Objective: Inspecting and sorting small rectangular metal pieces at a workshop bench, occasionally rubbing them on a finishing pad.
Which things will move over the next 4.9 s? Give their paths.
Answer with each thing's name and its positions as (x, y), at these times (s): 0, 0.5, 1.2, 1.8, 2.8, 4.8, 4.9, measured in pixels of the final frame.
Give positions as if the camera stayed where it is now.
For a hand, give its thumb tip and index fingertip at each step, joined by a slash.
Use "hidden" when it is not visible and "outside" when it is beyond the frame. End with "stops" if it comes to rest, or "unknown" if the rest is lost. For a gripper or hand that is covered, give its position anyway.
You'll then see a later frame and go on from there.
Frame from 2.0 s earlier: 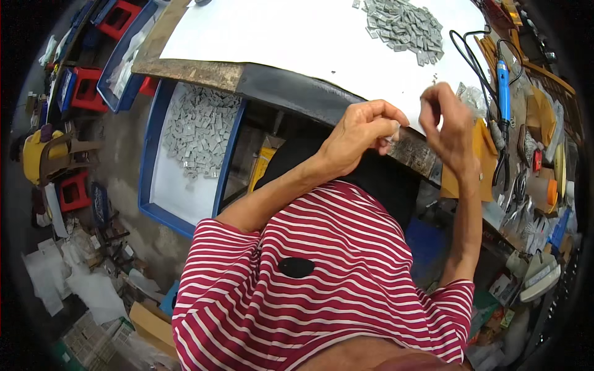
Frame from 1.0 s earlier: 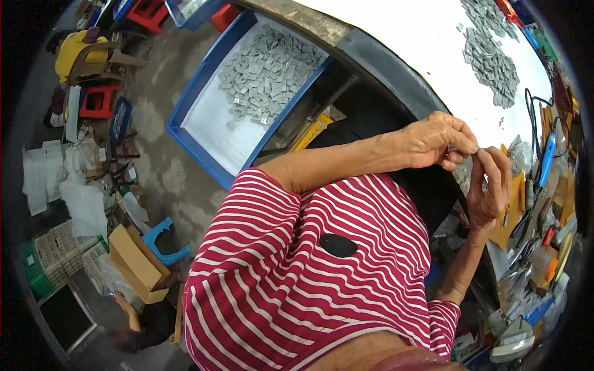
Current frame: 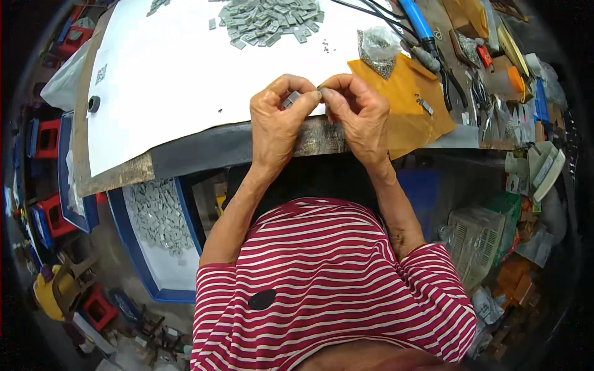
small grey rectangular piece: (291, 99) (290, 89) (289, 78) (310, 74) (314, 82) (313, 100) (313, 99)
tiny dark metal insert: (319, 89) (324, 70) (320, 69) (328, 76) (323, 84) (320, 98) (320, 98)
left hand: (314, 96)/(313, 97) (308, 75)/(317, 76) (286, 76)/(301, 65) (307, 71)/(313, 66) (307, 82)/(311, 74) (309, 85)/(308, 106) (308, 85)/(307, 106)
right hand: (324, 93)/(324, 91) (328, 75)/(327, 79) (326, 71)/(324, 74) (336, 78)/(330, 81) (330, 86)/(328, 89) (325, 95)/(324, 96) (325, 96)/(323, 96)

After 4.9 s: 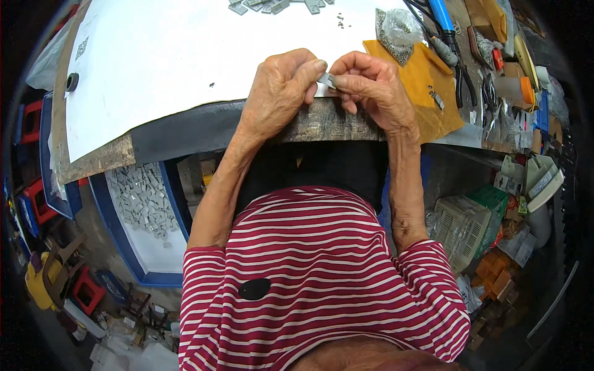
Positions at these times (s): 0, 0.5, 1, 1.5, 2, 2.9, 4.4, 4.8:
small grey rectangular piece: (327, 81) (321, 69) (279, 53) (210, 42) (183, 37) (188, 35) stops
yellow sheet pad: (425, 91) (425, 91) (425, 91) (425, 91) (425, 91) (418, 95) (421, 91) (411, 78)
clear bag of tiny metal parts: (398, 33) (398, 33) (398, 33) (398, 33) (398, 33) (398, 33) (395, 32) (392, 22)
left hand: (320, 62)/(315, 85) (318, 68)/(319, 62) (269, 56)/(270, 44) (204, 47)/(205, 36) (179, 43)/(181, 35) (377, 130)/(403, 113) (392, 143)/(396, 135) (383, 131)/(388, 123)
right hand: (338, 77)/(335, 76) (333, 65)/(330, 66) (292, 47)/(283, 49) (353, 64)/(344, 59) (450, 110)/(451, 100) (442, 108)/(442, 94) (417, 40)/(420, 37) (413, 33)/(418, 32)

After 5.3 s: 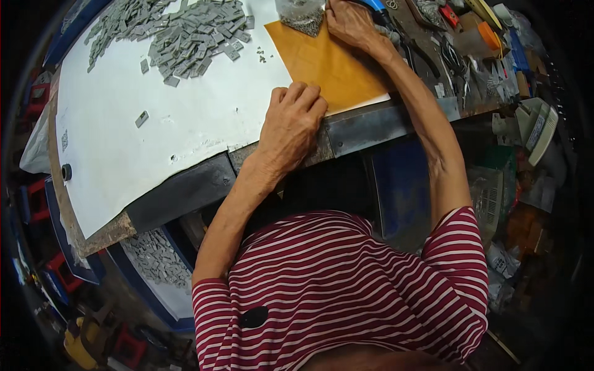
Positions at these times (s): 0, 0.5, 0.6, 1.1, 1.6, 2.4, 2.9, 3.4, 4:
yellow sheet pad: (327, 67) (324, 61) (323, 60) (328, 62) (326, 59) (317, 69) (308, 74) (302, 77) (301, 77)
short strip of stacked metal pieces: hidden (359, 58) (359, 58) (362, 60) (361, 62) (349, 75) (341, 81) stops
left hand: (314, 119)/(318, 108) (308, 116)/(314, 103) (307, 116)/(315, 102) (309, 115)/(316, 105) (310, 117)/(314, 106) (281, 113)/(286, 103) (270, 109)/(271, 99) (264, 115)/(270, 101) (265, 117)/(274, 103)
right hand: (330, 13)/(330, 9) (361, 35)/(354, 27) (373, 45)/(367, 38) (373, 56)/(364, 51) (374, 59)/(364, 51) (362, 73)/(354, 69) (355, 78)/(352, 72) (340, 62)/(341, 56) (341, 59)/(345, 58)

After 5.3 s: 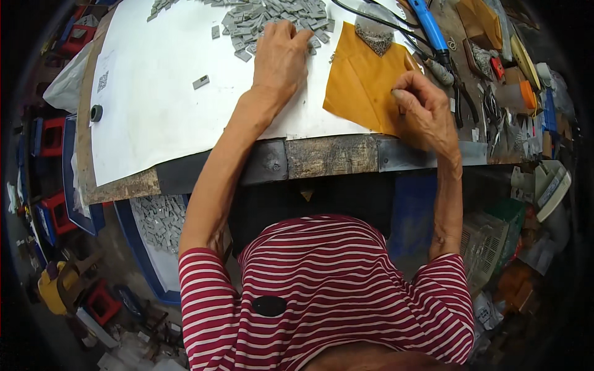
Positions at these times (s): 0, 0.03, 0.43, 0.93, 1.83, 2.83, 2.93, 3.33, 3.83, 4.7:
small grey rectangular piece: hidden hidden hidden hidden (320, 111) (313, 116) (311, 114) (312, 115) (282, 112) (175, 78)
tiny dark metal insert: (393, 91) (391, 94) (374, 110) (360, 104) (327, 111) hidden hidden hidden hidden hidden
left hand: (298, 50)/(309, 36) (299, 48)/(311, 35) (303, 58)/(310, 50) (300, 64)/(305, 58) (311, 103)/(318, 105) (303, 105)/(311, 112) (306, 107)/(311, 109) (299, 120)/(303, 107) (271, 121)/(275, 106) (172, 84)/(171, 76)
right hand: (397, 93)/(397, 91) (394, 95)/(395, 93) (378, 115)/(377, 109) (367, 110)/(363, 103) (332, 112)/(335, 103) (320, 115)/(320, 108) (318, 114)/(317, 105) (317, 111)/(315, 105) (287, 110)/(286, 102) (401, 98)/(399, 95)

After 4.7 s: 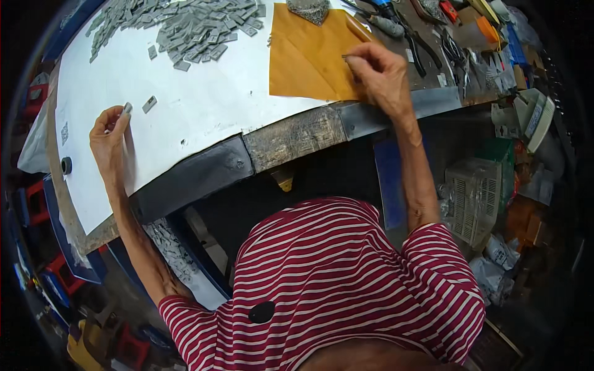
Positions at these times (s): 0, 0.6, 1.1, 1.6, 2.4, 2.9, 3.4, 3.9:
small grey rectangular piece: hidden hidden (229, 51) (229, 51) (229, 51) (229, 55) (241, 70) (261, 78)
tiny dark metal insert: hidden hidden hidden hidden hidden (317, 58) (293, 70) (264, 79)
left hand: (126, 115)/(123, 108) (123, 111)/(120, 105) (127, 111)/(124, 105) (121, 111)/(119, 98) (223, 54)/(216, 50) (217, 64)/(226, 45) (234, 74)/(233, 67) (238, 80)/(241, 75)
right hand: (350, 60)/(348, 58) (348, 53)/(354, 50) (348, 52)/(355, 49) (350, 43)/(352, 40) (353, 36)/(356, 37) (326, 61)/(319, 57) (304, 67)/(293, 66) (268, 79)/(265, 74)

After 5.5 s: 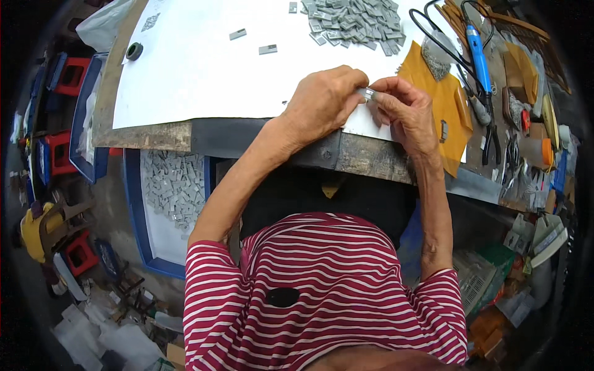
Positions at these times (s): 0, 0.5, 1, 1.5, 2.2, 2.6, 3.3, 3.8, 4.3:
small grey rectangular piece: (366, 95) (237, 43) (221, 46) (217, 47) stops
tiny dark metal insert: hidden hidden hidden hidden hidden (440, 113) (444, 103) (447, 99) (452, 98)
left hand: (359, 96)/(364, 85) (235, 48)/(234, 42) (223, 50)/(222, 42) (220, 52)/(218, 43) (220, 52)/(219, 44) (220, 51)/(219, 43) (219, 52)/(218, 41) (215, 50)/(214, 39) (213, 51)/(213, 38)
right hand: (378, 94)/(372, 88) (392, 111)/(386, 103) (458, 121)/(455, 117) (447, 118)/(447, 116) (442, 118)/(447, 115) (446, 114)/(449, 112) (450, 105)/(453, 107) (452, 102)/(454, 106) (457, 102)/(457, 108)

